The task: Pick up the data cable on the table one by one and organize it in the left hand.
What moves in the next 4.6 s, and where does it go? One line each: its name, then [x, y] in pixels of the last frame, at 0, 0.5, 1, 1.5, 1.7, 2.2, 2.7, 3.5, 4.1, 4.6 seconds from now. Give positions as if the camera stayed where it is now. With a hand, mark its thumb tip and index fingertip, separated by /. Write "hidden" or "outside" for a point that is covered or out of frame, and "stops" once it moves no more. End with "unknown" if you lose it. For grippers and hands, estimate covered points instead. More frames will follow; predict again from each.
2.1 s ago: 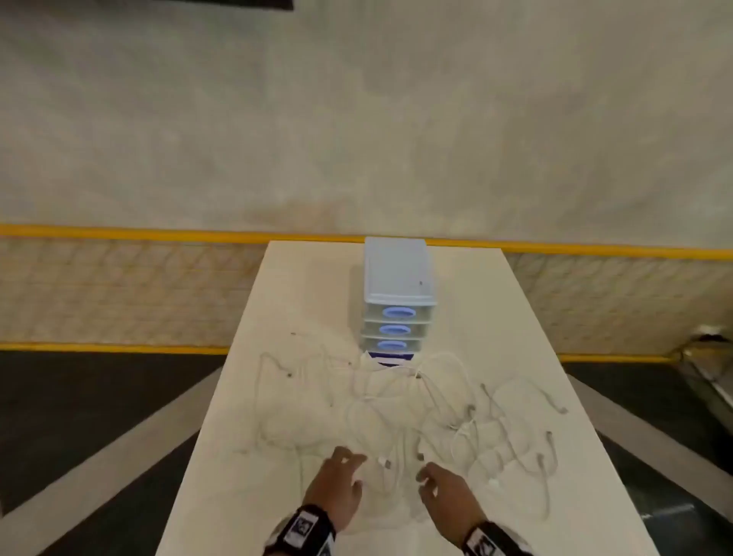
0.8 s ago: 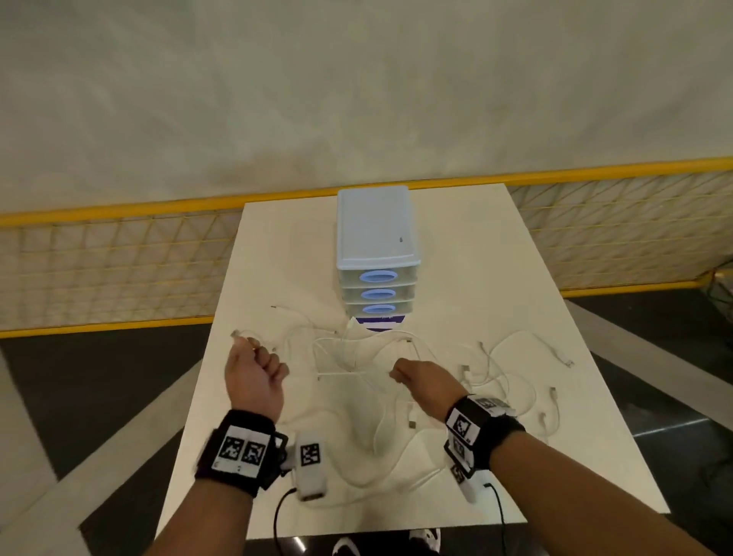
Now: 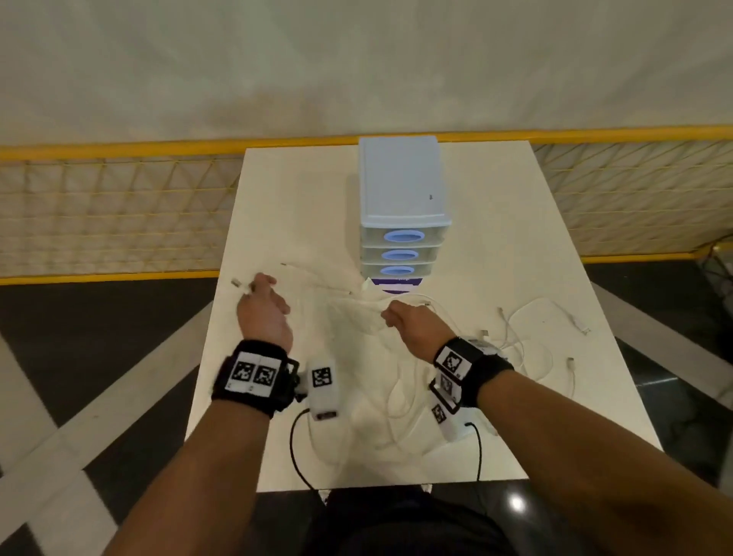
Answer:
bunch of white data cables: [286, 300] [345, 322] [296, 308] [343, 325] [350, 326] [315, 357] [311, 367] [333, 321] [335, 315] [264, 310]
white data cable: hidden hidden hidden hidden hidden [427, 370] [427, 370] [395, 291] [362, 341] [349, 320]
left hand: [264, 279]/[279, 286] [357, 299]/[360, 325] [276, 283]/[296, 295] [358, 306]/[369, 318] [355, 307]/[366, 321] [288, 314]/[302, 324] [286, 325]/[306, 336] [345, 295]/[345, 300] [334, 288]/[346, 320] [208, 257]/[224, 289]
right hand: [387, 314]/[389, 326] [368, 304]/[369, 311] [408, 324]/[415, 334] [369, 342]/[363, 335] [397, 333]/[398, 338] [457, 347]/[456, 337] [441, 338]/[421, 334] [394, 301]/[395, 306] [354, 341]/[360, 343] [420, 320]/[429, 335]

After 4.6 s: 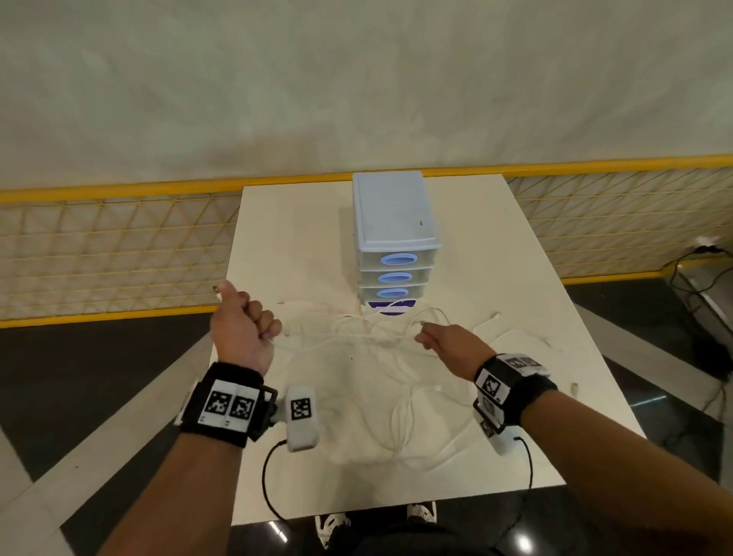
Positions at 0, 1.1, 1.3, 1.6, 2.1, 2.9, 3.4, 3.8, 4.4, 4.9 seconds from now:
bunch of white data cables: [275, 330] [290, 335] [338, 341] [346, 343] [307, 332] [324, 344] [328, 358] [325, 349] [333, 349] [316, 338]
white data cable: [355, 336] [375, 322] [375, 331] [371, 347] [375, 319] [383, 338] hidden hidden hidden hidden
white data cable: hidden hidden hidden hidden hidden hidden [509, 355] [502, 358] [436, 313] [341, 355]
left hand: [224, 281]/[240, 310] [298, 307]/[295, 327] [352, 324]/[350, 339] [362, 331]/[368, 340] [314, 306]/[306, 321] [328, 325]/[337, 334] [328, 341]/[339, 350] [321, 317]/[336, 344] [356, 332]/[338, 348] [327, 315]/[336, 342]
right hand: [419, 335]/[428, 350] [430, 323]/[437, 325] [380, 330]/[389, 331] [374, 350]/[383, 352] [424, 319]/[430, 321] [418, 342]/[424, 347] [482, 371]/[492, 375] [497, 371]/[500, 375] [443, 311]/[433, 324] [341, 357]/[341, 371]

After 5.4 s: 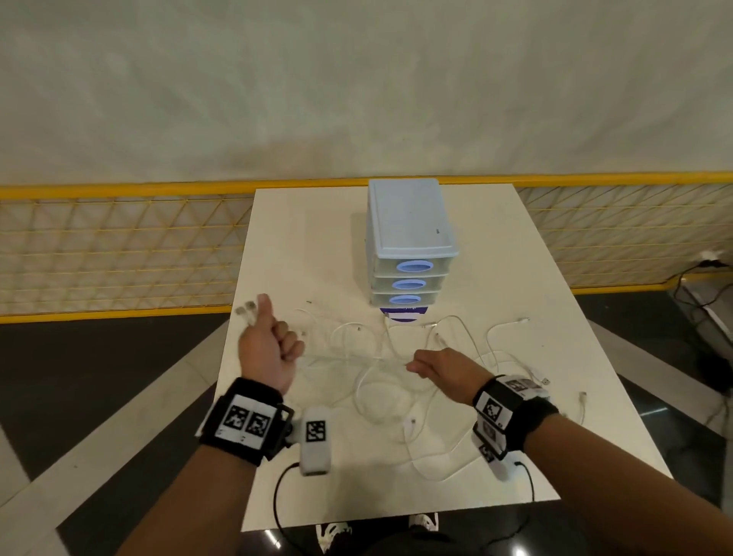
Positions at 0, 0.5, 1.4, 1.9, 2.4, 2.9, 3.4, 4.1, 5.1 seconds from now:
bunch of white data cables: [292, 347] [358, 350] [312, 343] [329, 341] [339, 347] [340, 345] [339, 354] [302, 347] [336, 348]
white data cable: [361, 361] [387, 339] [380, 334] [376, 348] [391, 336] [386, 346] [414, 363] hidden hidden
white data cable: hidden hidden hidden hidden hidden hidden hidden [397, 330] [388, 354]
left hand: [265, 297]/[267, 328] [378, 331]/[373, 360] [315, 324]/[302, 338] [340, 319]/[342, 333] [354, 330]/[347, 346] [346, 327]/[352, 337] [344, 343]/[347, 359] [296, 321]/[298, 339] [359, 326]/[357, 349]
right hand: [409, 365]/[422, 379] [388, 340]/[397, 352] [423, 345]/[432, 356] [404, 361]/[411, 369] [416, 340]/[424, 351] [410, 356]/[416, 364] [472, 361]/[479, 371] [405, 339]/[403, 337] [392, 361]/[390, 365]

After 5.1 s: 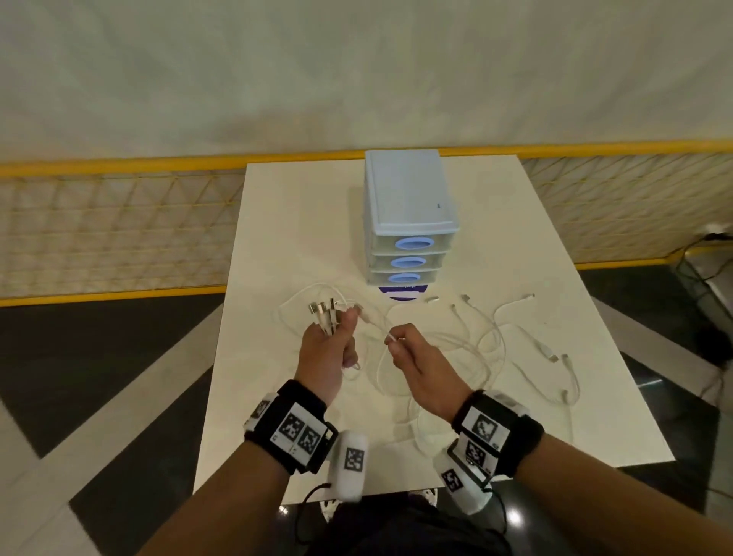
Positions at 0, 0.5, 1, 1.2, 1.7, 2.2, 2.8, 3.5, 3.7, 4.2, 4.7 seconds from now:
bunch of white data cables: [332, 330] [351, 332] [331, 337] [291, 334] [336, 338] [318, 320] [364, 336] [364, 331] [364, 336] [347, 325] [333, 326]
white data cable: [387, 336] [376, 350] [357, 362] [357, 346] [364, 332] [368, 319] [412, 314] [412, 338] [428, 346] hidden hidden
left hand: [356, 307]/[354, 331] [370, 317]/[371, 344] [333, 299]/[327, 327] [267, 294]/[260, 300] [357, 325]/[339, 350] [307, 295]/[313, 304] [367, 319]/[360, 329] [361, 313]/[360, 326] [364, 314]/[365, 334] [330, 303]/[339, 317] [324, 304]/[333, 318]
right hand: [390, 343]/[389, 347] [374, 352]/[373, 355] [363, 364]/[381, 373] [419, 342]/[433, 353] [363, 341]/[369, 343] [414, 330]/[417, 338] [442, 320]/[444, 331] [454, 339]/[453, 346] [459, 357]/[461, 365] [524, 347]/[530, 342] [520, 338]/[515, 329]

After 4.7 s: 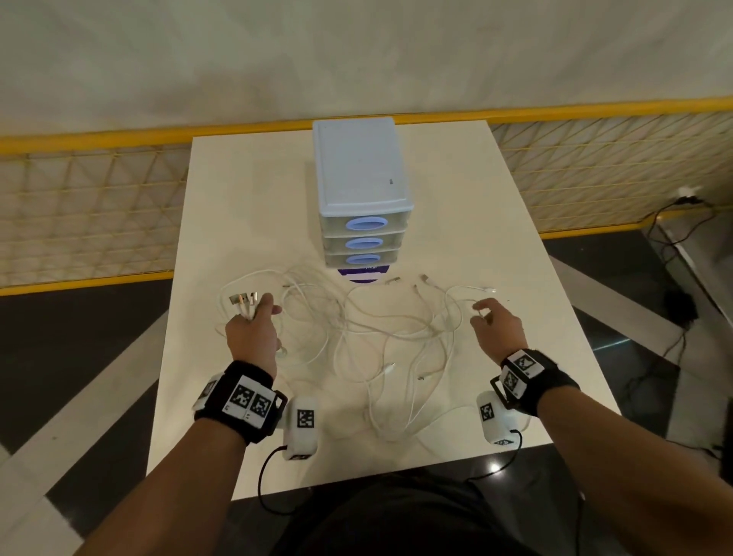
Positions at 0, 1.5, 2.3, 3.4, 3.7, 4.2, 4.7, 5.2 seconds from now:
bunch of white data cables: [281, 318] [297, 296] [307, 294] [317, 308] [293, 303] [281, 308] [275, 311] [301, 304]
white data cable: [472, 305] [322, 306] [343, 282] [341, 308] [334, 310] hidden hidden hidden
white data cable: hidden hidden hidden hidden hidden [428, 296] [451, 298] [361, 291]
left hand: [269, 294]/[279, 309] [306, 267]/[309, 287] [315, 268]/[318, 283] [331, 292]/[328, 307] [277, 277]/[282, 286] [249, 282]/[262, 294] [243, 281]/[255, 298] [335, 290]/[316, 301]
right hand: [479, 318]/[476, 309] [316, 301]/[331, 310] [359, 282]/[368, 293] [343, 310]/[350, 315] [369, 319]/[376, 324] [427, 330]/[421, 324] [461, 311]/[463, 314] [368, 293]/[363, 309]

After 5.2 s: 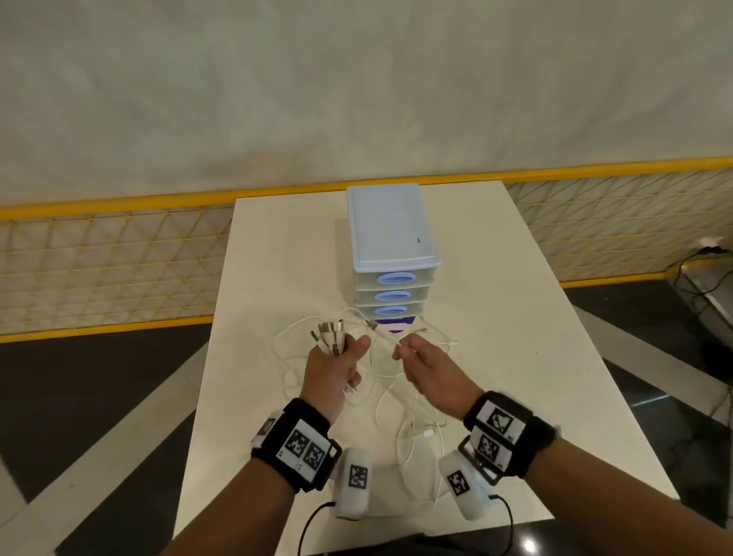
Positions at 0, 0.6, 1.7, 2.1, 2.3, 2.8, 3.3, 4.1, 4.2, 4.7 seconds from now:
bunch of white data cables: [338, 355] [337, 352] [352, 362] [319, 364] [326, 368] [355, 373] [336, 372] [326, 377] [324, 377] [318, 378]
white data cable: [395, 344] [354, 368] [375, 361] [389, 351] [402, 346] [378, 366] [400, 359] hidden hidden hidden
left hand: [369, 342]/[352, 353] [345, 328]/[347, 346] [362, 345]/[355, 362] [266, 321]/[270, 333] [272, 333]/[275, 347] [359, 357]/[355, 372] [293, 336]/[300, 343] [295, 360]/[276, 378] [294, 368]/[275, 385] [293, 369]/[276, 387]
right hand: [402, 346]/[397, 361] [354, 366]/[359, 386] [358, 363]/[366, 362] [434, 351]/[443, 356] [446, 339]/[455, 345] [359, 377]/[367, 374] [446, 359]/[452, 365] [426, 338]/[419, 331] [417, 335]/[408, 327] [423, 334]/[429, 334]

